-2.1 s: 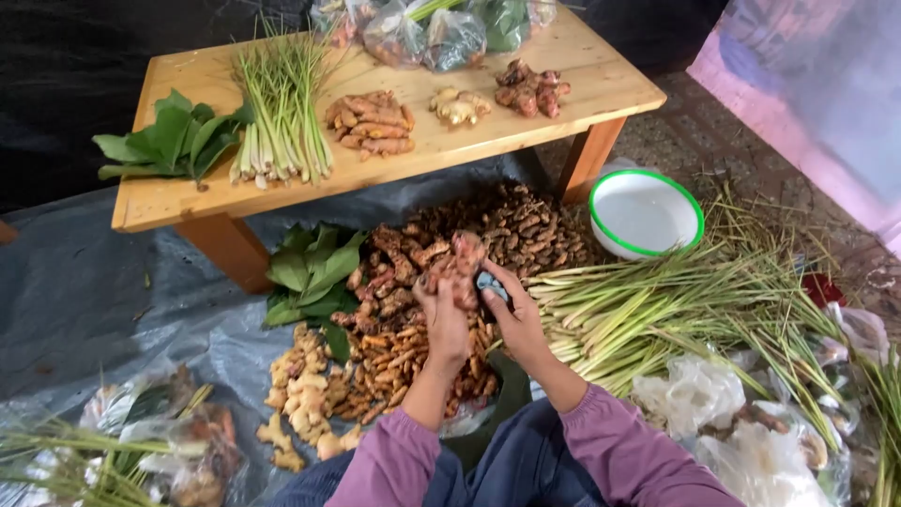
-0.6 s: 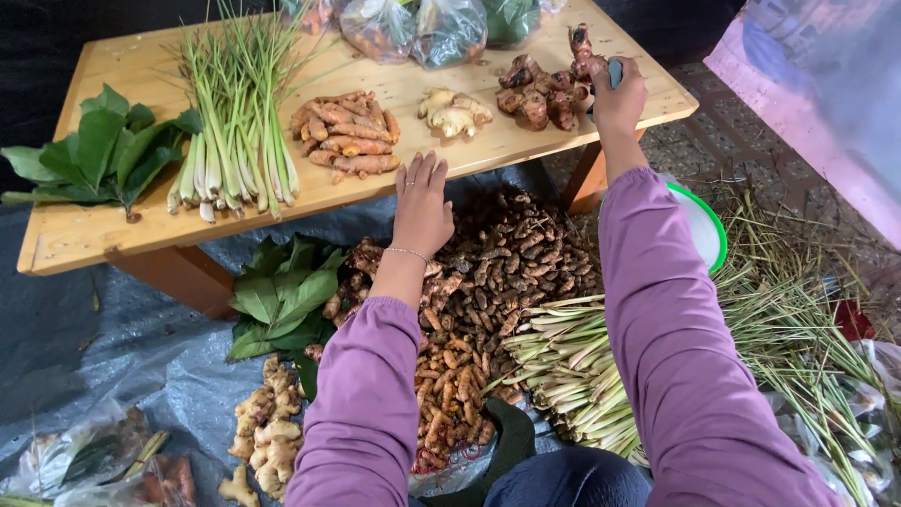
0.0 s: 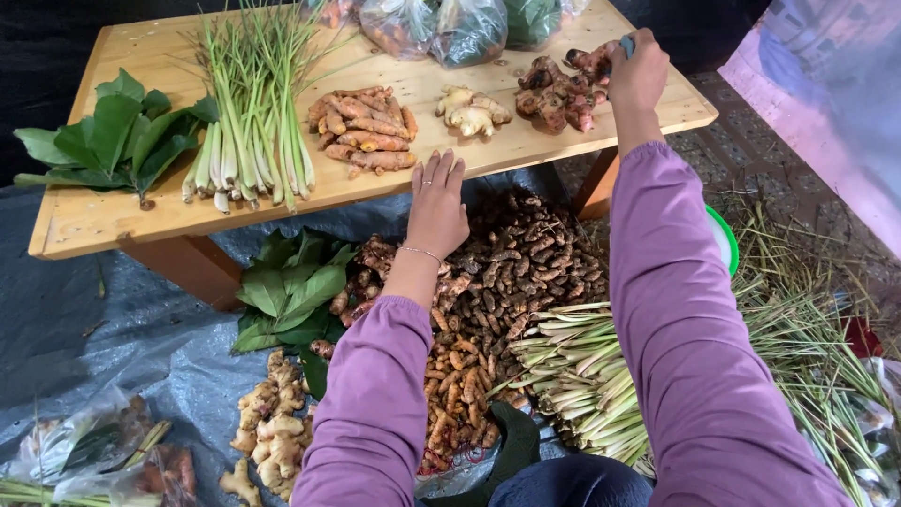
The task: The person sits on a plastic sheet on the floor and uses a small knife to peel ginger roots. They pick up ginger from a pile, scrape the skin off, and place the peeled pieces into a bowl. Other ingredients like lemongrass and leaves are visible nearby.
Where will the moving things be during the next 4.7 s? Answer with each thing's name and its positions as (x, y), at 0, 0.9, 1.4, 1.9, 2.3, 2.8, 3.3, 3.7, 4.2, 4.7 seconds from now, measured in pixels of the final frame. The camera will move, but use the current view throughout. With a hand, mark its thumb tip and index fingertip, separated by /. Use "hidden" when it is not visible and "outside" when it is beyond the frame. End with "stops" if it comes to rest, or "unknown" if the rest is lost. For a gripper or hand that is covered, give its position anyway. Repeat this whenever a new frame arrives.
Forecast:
small blue scouring pad: (628, 46) (628, 91) (498, 304) (474, 373) (449, 410) (448, 344) (406, 255) (402, 280) (393, 346) (380, 440)
elongated tan galangal root: hidden hidden hidden (413, 277) (413, 277) (413, 277) (419, 245) (408, 266) (362, 437) (351, 438)
left hand: (457, 204)/(460, 164) (451, 205)/(456, 163) (457, 304)/(447, 274) (440, 447)/(434, 420) (437, 475)/(435, 442) (436, 446)/(434, 425) (445, 445)/(445, 424) (437, 435)/(440, 412) (355, 399)/(369, 380) (351, 416)/(375, 399)
right hand: (613, 45)/(626, 47) (619, 77)/(624, 70) (487, 294)/(496, 270) (468, 362)/(468, 337) (441, 411)/(439, 379) (436, 353)/(434, 327) (404, 266)/(407, 236) (397, 288)/(390, 268) (394, 455)/(357, 455) (365, 435)/(351, 420)

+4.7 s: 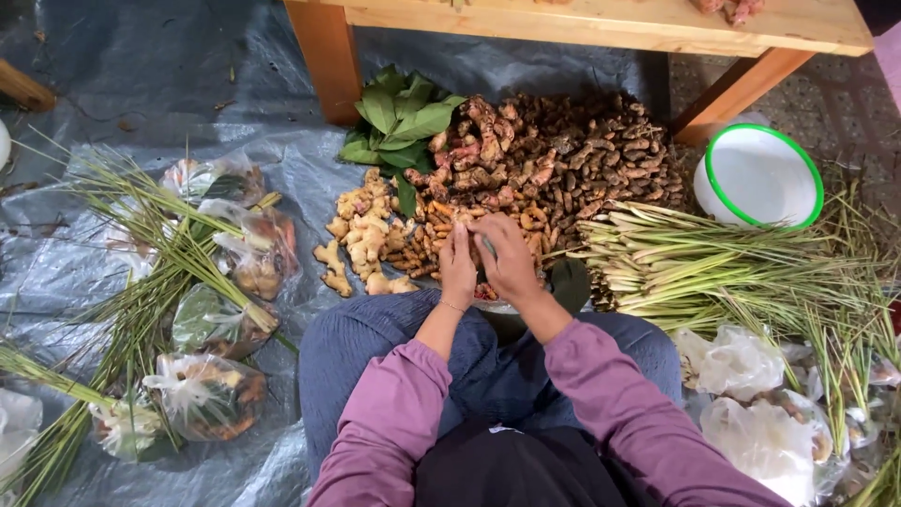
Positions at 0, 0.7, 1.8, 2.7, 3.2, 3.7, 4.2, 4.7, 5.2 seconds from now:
small blue scouring pad: (486, 246) (489, 251) (489, 226) (516, 210) (499, 228) (533, 209) (521, 216) (523, 214) (539, 207)
elongated tan galangal root: (469, 232) (476, 233) (477, 245) (501, 239) (482, 246) (510, 241) (485, 229) (486, 229) (503, 222)
left hand: (459, 230)/(478, 227) (473, 227)/(496, 240) (470, 237)/(491, 231) (495, 241)/(500, 225) (481, 248)/(497, 247) (498, 239)/(501, 232) (496, 235)/(486, 218) (504, 244)/(491, 221) (504, 240)/(494, 219)
right hand: (475, 238)/(467, 224) (492, 210)/(491, 201) (475, 232)/(470, 209) (508, 194)/(498, 194) (478, 223)/(472, 217) (559, 180)/(534, 190) (524, 189)/(513, 189) (513, 193)/(509, 189) (557, 176)/(535, 179)

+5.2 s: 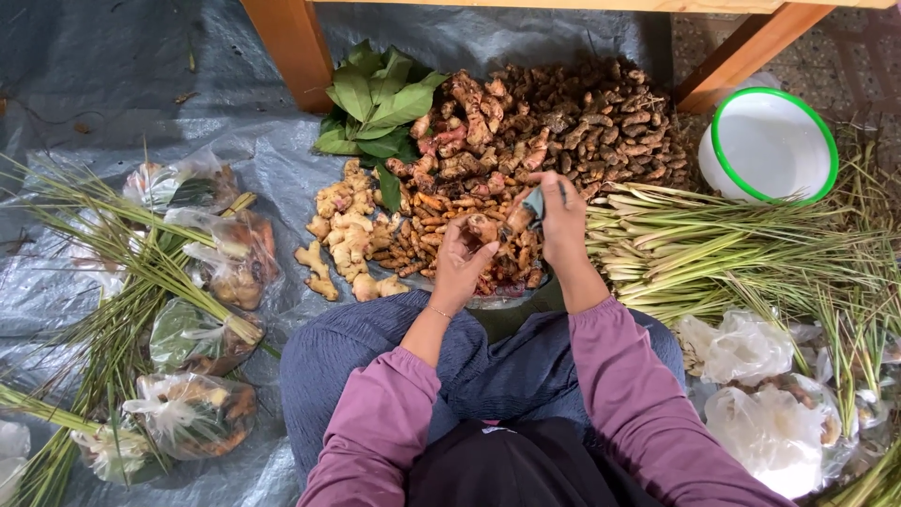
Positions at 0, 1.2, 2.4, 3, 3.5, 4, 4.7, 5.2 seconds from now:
small blue scouring pad: (534, 206) (518, 222) (491, 237) (494, 232) (510, 224) (495, 228) (523, 215) (507, 221)
elongated tan galangal root: (494, 227) (475, 217) (482, 249) (483, 229) (507, 240) (481, 245) (504, 254) (484, 243)
left hand: (497, 243)/(485, 221) (476, 226)/(459, 206) (499, 256)/(505, 235) (484, 240)/(479, 216) (501, 252)/(504, 232) (489, 247)/(496, 231) (497, 239)/(496, 234) (482, 235)/(470, 224)
right hand: (552, 171)/(528, 175) (532, 197)/(515, 190) (495, 210)/(482, 197) (512, 211)/(499, 187) (499, 208)/(498, 193) (486, 214)/(486, 197) (547, 194)/(527, 210) (510, 198)/(499, 201)

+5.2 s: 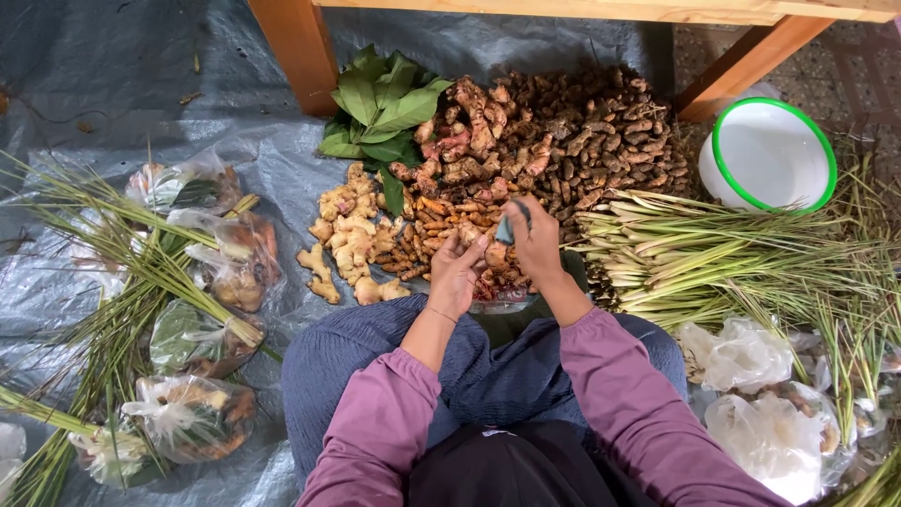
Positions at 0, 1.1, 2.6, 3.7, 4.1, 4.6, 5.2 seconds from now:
small blue scouring pad: (510, 225) (524, 218) (529, 230) (500, 245) (481, 265) (495, 243) (521, 237)
elongated tan galangal root: (486, 246) (491, 236) (488, 233) (460, 231) (464, 236) (475, 253) (482, 248)
left hand: (484, 239)/(472, 228) (501, 247)/(473, 226) (498, 241)/(474, 226) (463, 233)/(451, 223) (458, 227)/(475, 225) (468, 236)/(479, 257) (482, 243)/(492, 259)
right hand: (513, 203)/(501, 206) (519, 195)/(508, 199) (543, 195)/(520, 189) (478, 238)/(483, 229) (472, 265)/(474, 253) (485, 243)/(472, 229) (531, 209)/(512, 193)

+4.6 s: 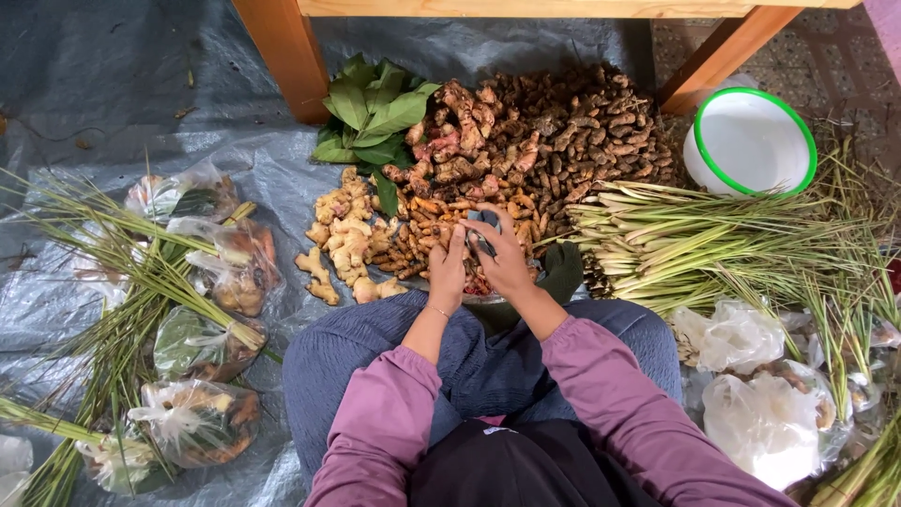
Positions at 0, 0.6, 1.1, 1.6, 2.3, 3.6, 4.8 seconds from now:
small blue scouring pad: (481, 231) (506, 224) (500, 226) (488, 234) (500, 227) (505, 239) (502, 221)
elongated tan galangal root: (463, 242) (470, 236) (472, 238) (458, 240) (468, 238) (493, 240) (484, 244)
left hand: (456, 226)/(468, 246) (469, 231)/(479, 247) (473, 239)/(480, 239) (456, 233)/(457, 227) (477, 235)/(463, 230) (471, 223)/(456, 228) (500, 261)/(484, 242)
right hand: (472, 231)/(459, 218) (513, 195)/(496, 182) (500, 200)/(492, 207) (475, 232)/(468, 224) (496, 203)/(491, 206) (530, 200)/(502, 205) (516, 195)/(492, 198)

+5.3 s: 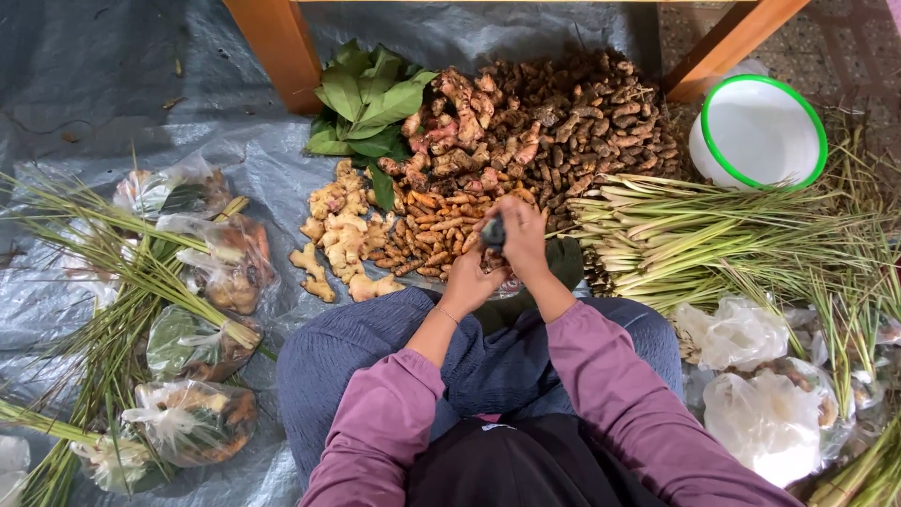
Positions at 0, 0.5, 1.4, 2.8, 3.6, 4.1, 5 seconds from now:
small blue scouring pad: (494, 232) (490, 232) (506, 223) (518, 220) (498, 227) stops
elongated tan galangal root: (487, 256) (476, 247) (489, 243) (466, 228) (456, 231) (476, 232) (476, 230)
left hand: (506, 270)/(498, 263) (488, 253)/(478, 241) (500, 262)/(491, 242) (475, 228)/(475, 233) (449, 223)/(466, 227) (482, 241)/(481, 235) (477, 234)/(480, 223)
right hand: (495, 199)/(477, 213) (509, 203)/(484, 192) (499, 210)/(491, 193) (518, 205)/(520, 184) (509, 212)/(502, 189) (491, 222)/(477, 208) (487, 211)/(485, 211)

